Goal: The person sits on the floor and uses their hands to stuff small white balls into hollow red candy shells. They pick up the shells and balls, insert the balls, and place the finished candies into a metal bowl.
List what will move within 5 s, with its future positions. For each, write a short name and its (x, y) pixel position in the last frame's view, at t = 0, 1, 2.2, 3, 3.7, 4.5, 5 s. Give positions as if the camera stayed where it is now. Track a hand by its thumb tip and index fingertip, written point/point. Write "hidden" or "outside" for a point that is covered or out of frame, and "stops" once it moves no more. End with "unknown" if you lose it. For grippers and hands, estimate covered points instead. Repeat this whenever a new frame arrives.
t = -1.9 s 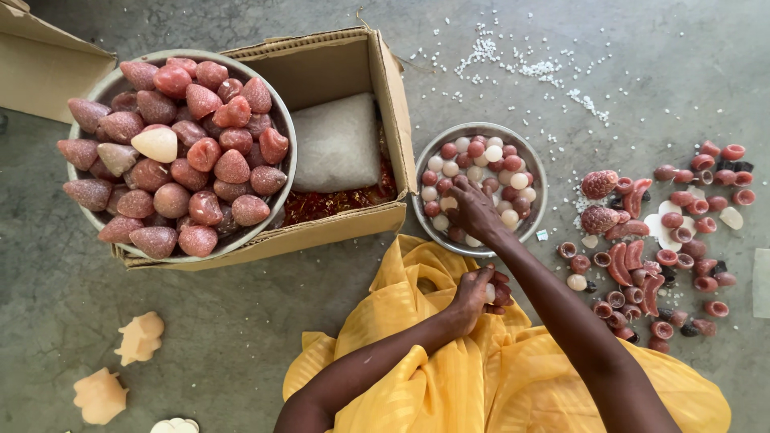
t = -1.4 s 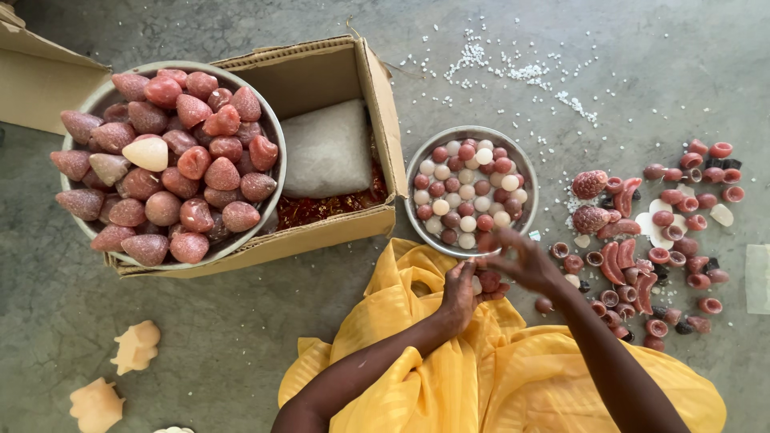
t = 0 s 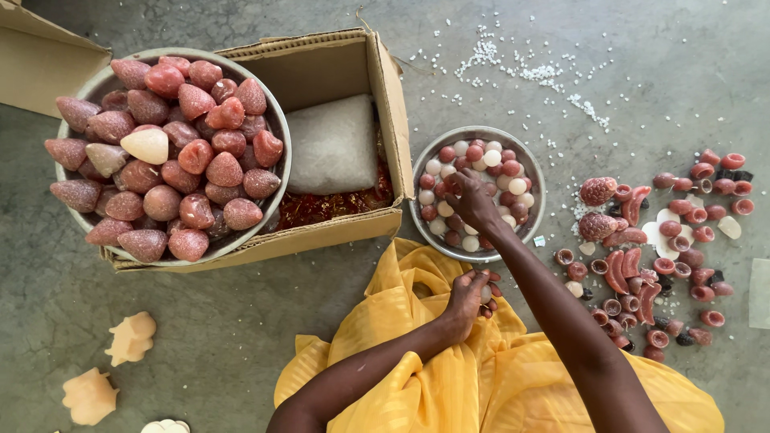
small white ball: (486, 293) (478, 280) (469, 187) (450, 173) stops
left hand: (485, 270)/(495, 281) (464, 261)/(483, 267) (471, 264)/(485, 275) (471, 266)/(485, 275) (476, 270)/(490, 279) (470, 267)/(484, 277) (469, 265)/(483, 276)
right hand: (445, 196)/(447, 184) (502, 279)/(505, 259) (466, 195)/(468, 175) (451, 180)/(449, 162) (507, 201)/(512, 183) (455, 177)/(452, 161) (454, 175)/(451, 159)

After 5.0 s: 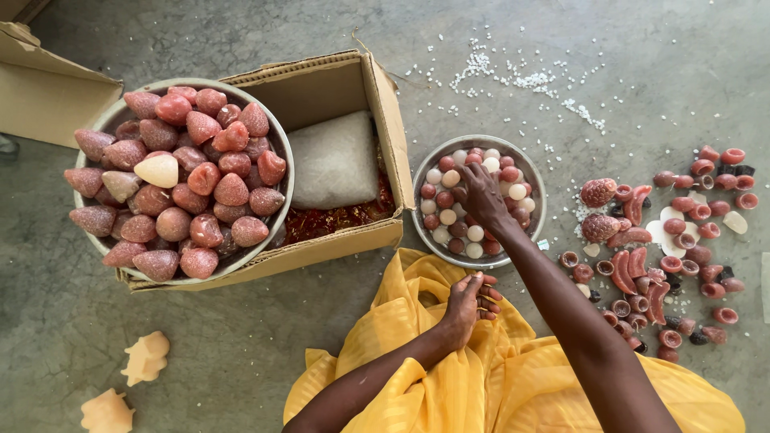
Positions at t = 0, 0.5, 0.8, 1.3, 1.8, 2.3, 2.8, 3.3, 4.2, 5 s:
bunch of hollow red candy shells: hidden hidden hidden hidden hidden hidden hidden (508, 330) (497, 324) (491, 321)
left hand: (477, 273)/(492, 283) (477, 278)/(491, 287) (474, 283)/(487, 292) (528, 266)/(524, 271) (541, 313)/(539, 318) (517, 295)/(517, 302) (511, 275)/(529, 297) (521, 298)/(522, 312) (516, 292)/(514, 303) (499, 272)/(523, 286)
right hand: (457, 184)/(453, 169) (588, 244)/(590, 233) (649, 305)/(654, 293) (622, 296)/(629, 286) (625, 266)/(639, 256) (636, 227)/(633, 214) (558, 313)/(567, 289) (562, 259)/(568, 248) (621, 225)/(629, 223) (498, 320)/(511, 296)

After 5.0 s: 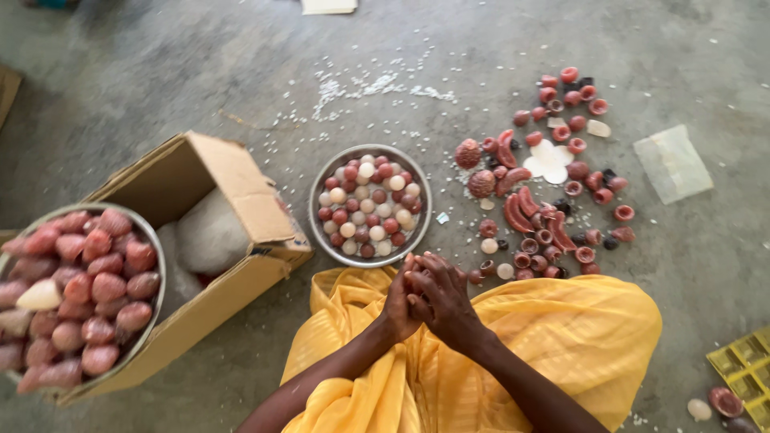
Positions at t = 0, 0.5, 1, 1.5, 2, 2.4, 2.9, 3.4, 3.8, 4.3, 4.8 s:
bunch of hollow red candy shells: (417, 301) (419, 303) (415, 293) (417, 295) (419, 293) (423, 286) (433, 304) (425, 305) (424, 306) (428, 307) (433, 310)
round pink-red candy shell: hidden hidden hidden hidden hidden (511, 184) (436, 279) (425, 285) (425, 285) (421, 287) (443, 278)
left hand: (408, 255)/(436, 260) (414, 269)/(438, 274) (405, 259)/(431, 262) (409, 261)/(431, 263) (411, 259)/(432, 261) (405, 249)/(433, 254) (414, 259)/(452, 277) (410, 265)/(453, 284) (410, 268)/(446, 273) (414, 266)/(450, 273) (425, 266)/(459, 281)
right hand: (411, 298)/(410, 272) (593, 167)/(605, 155) (565, 146)/(561, 132) (554, 147)/(557, 134) (538, 154)/(539, 142) (506, 196)/(514, 184) (432, 291)/(436, 270) (420, 297)/(425, 270) (423, 299)/(429, 271) (420, 302)/(427, 275) (448, 290)/(460, 263)

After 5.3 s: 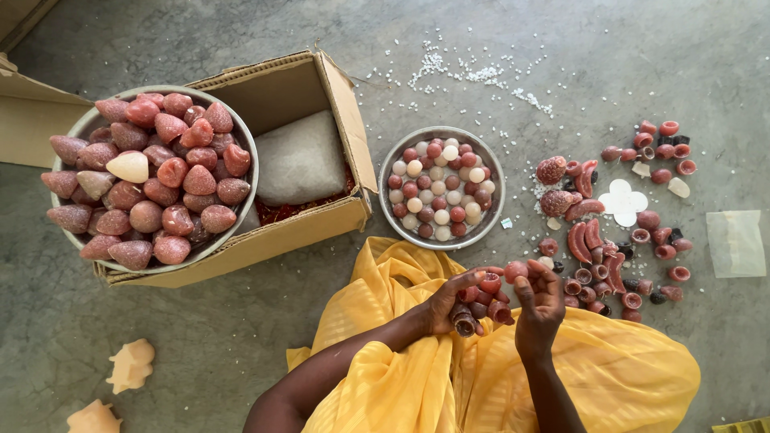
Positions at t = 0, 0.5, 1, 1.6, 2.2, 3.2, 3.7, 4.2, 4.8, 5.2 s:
bunch of hollow red candy shells: (478, 303) (470, 304) (468, 305) (476, 299) (458, 287) (441, 268) (454, 287) (456, 308) (467, 302) (463, 296)
round pink-red candy shell: (515, 271) (493, 281) (484, 282) (514, 267) (465, 260) (465, 265) (481, 292) hidden hidden hidden
left hand: (480, 270)/(503, 273) (479, 266)/(498, 268) (474, 264)/(493, 266) (470, 258)/(498, 269) (451, 251)/(477, 260) (422, 240)/(447, 236) (447, 255)/(474, 260) (470, 287)/(477, 282) (475, 297)/(483, 280) (468, 284)/(477, 273)
right hand: (522, 281)/(531, 264) (497, 295)/(518, 268) (481, 298)/(495, 275) (509, 279)/(525, 261) (462, 272)/(478, 256) (445, 351)/(439, 329) (496, 290)/(506, 276) (486, 299)/(493, 275) (488, 286)/(492, 273) (507, 274)/(506, 262)

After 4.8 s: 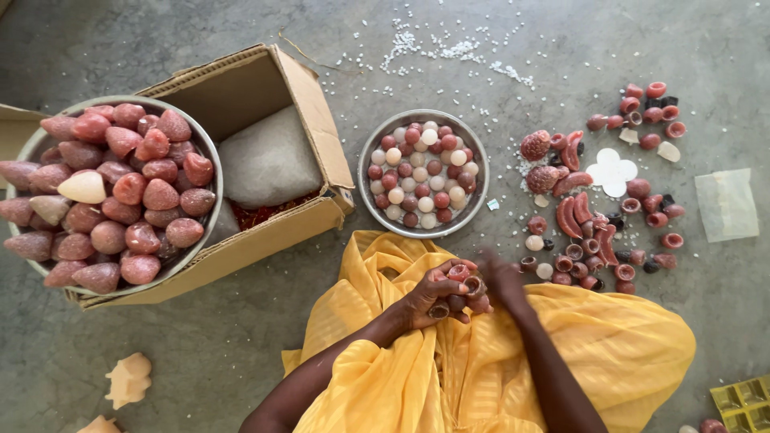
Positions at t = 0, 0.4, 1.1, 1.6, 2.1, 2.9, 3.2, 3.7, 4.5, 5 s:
bunch of hollow red candy shells: (457, 292) (453, 285) (444, 276) (435, 270) (432, 268) stops
small red candy shell: hidden (501, 254) (492, 250) (485, 221) (439, 171) (425, 168) (424, 169) stops
dark red hollow candy shell: hidden hidden hidden hidden hidden hidden hidden hidden (453, 219) (477, 215)
left hand: (464, 287)/(473, 268) (457, 273)/(466, 260) (443, 259)/(448, 247) (435, 254)/(439, 242) (427, 251)/(432, 239) (421, 249)/(427, 237) stops
right hand: (482, 269)/(485, 256) (500, 256)/(498, 244) (507, 249)/(497, 240) (490, 219)/(490, 211) (439, 183)/(441, 166) (430, 181)/(430, 163) (429, 181)/(428, 161) (437, 197)/(438, 186) (459, 230)/(460, 208) (491, 220)/(481, 204)

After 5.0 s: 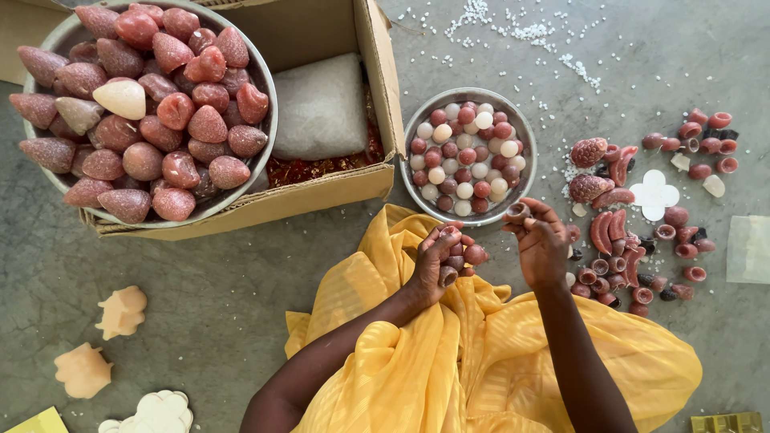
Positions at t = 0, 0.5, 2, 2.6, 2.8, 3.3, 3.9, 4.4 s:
bunch of hollow red candy shells: (456, 256) (482, 221) (518, 271) (523, 277) (525, 282) (523, 285) (519, 284) (509, 284)
dark red hollow candy shell: (517, 213) (538, 217) hidden hidden hidden hidden hidden hidden
red candy shell: hidden hidden (484, 147) (554, 160) (552, 161) (541, 166) (540, 167) (575, 226)
left hand: (452, 233)/(460, 226) (482, 201)/(492, 195) (521, 246)/(528, 238) (526, 252)/(534, 247) (528, 254)/(539, 250) (525, 252)/(541, 253) (523, 250)/(534, 248) (508, 245)/(515, 242)
right hand: (531, 221)/(524, 202) (549, 209)/(539, 200) (477, 160)/(482, 142) (550, 162)/(560, 153) (551, 162)/(554, 155) (556, 162)/(540, 164) (547, 166)/(543, 158) (562, 234)/(580, 221)

